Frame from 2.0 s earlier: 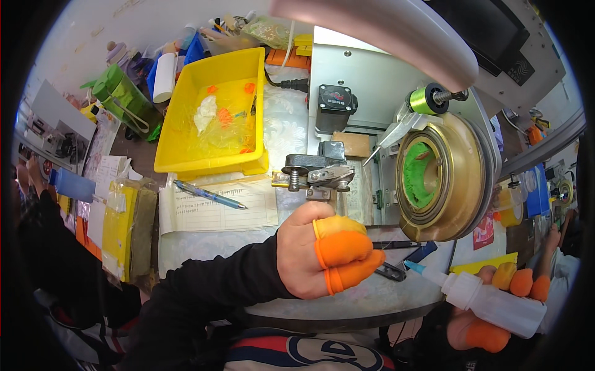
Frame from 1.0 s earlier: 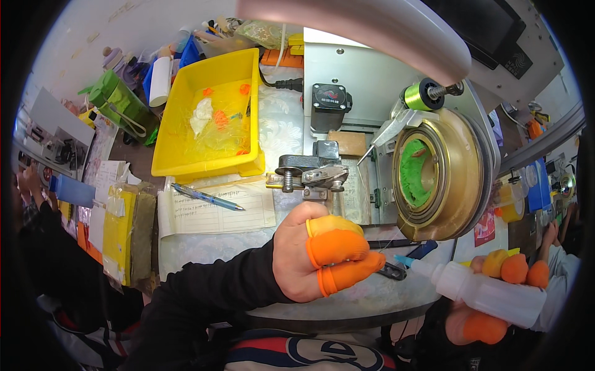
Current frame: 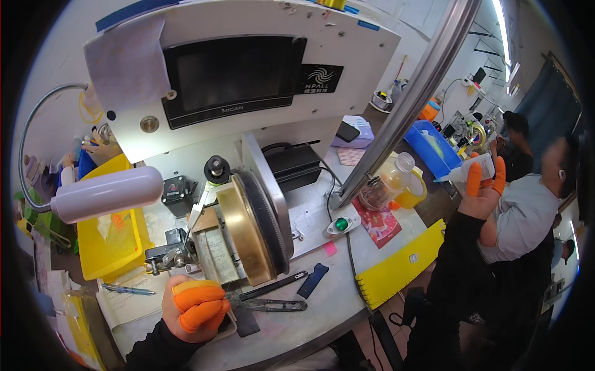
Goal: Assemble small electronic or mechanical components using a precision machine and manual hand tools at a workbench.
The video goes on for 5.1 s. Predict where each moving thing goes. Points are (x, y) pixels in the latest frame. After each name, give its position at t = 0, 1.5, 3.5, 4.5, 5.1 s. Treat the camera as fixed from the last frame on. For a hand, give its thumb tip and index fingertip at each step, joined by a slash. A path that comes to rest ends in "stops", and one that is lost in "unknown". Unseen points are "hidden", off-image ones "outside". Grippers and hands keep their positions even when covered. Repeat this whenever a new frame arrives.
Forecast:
left hand: (225, 305)/(225, 306) (218, 298)/(214, 302) (225, 294)/(219, 295) (215, 299)/(216, 297) (210, 291)/(208, 292)
right hand: (469, 166)/(492, 155) (415, 102)/(415, 104) (461, 182)/(499, 145) (392, 96)/(396, 76) (442, 130)/(436, 99)

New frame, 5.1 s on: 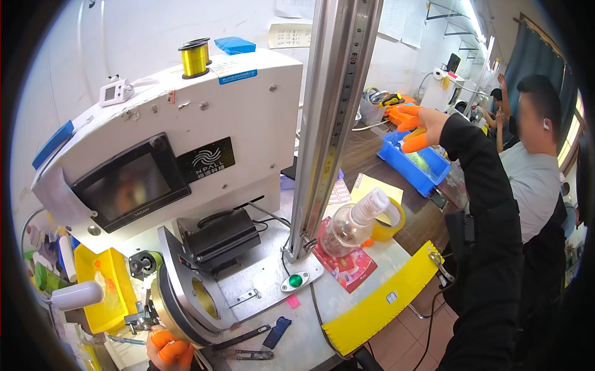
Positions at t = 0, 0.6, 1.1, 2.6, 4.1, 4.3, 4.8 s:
black utility knife: (242, 338) (242, 338) (242, 338) (264, 362) outside outside outside
left hand: (185, 345)/(181, 347) (198, 341)/(191, 345) (198, 345)/(187, 346) (201, 363)/(196, 359) (205, 358)/(194, 357) (208, 359)/(199, 358) (203, 364)/(197, 356)
right hand: (409, 149)/(398, 110) (471, 147)/(478, 113) (344, 348)/(336, 342) (257, 361)/(256, 351) outside/(263, 340) outside/(265, 342) outside/(190, 358)

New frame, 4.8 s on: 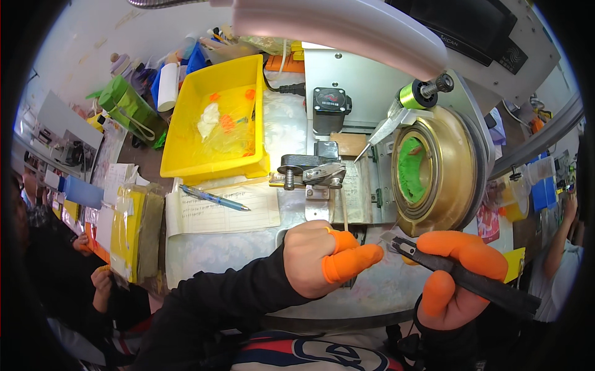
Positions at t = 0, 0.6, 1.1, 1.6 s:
black utility knife: (462, 275) (460, 277) (489, 296) (419, 267)
thin wooden stick: (345, 215) (346, 218) (349, 215) (358, 259)
left hand: (351, 263)/(378, 250) (352, 265)/(381, 250) (366, 257)/(373, 253) (383, 202)/(388, 190)
right hand: (409, 290)/(459, 245) (406, 291)/(450, 250) (484, 313)/(518, 261) (468, 206)/(473, 190)

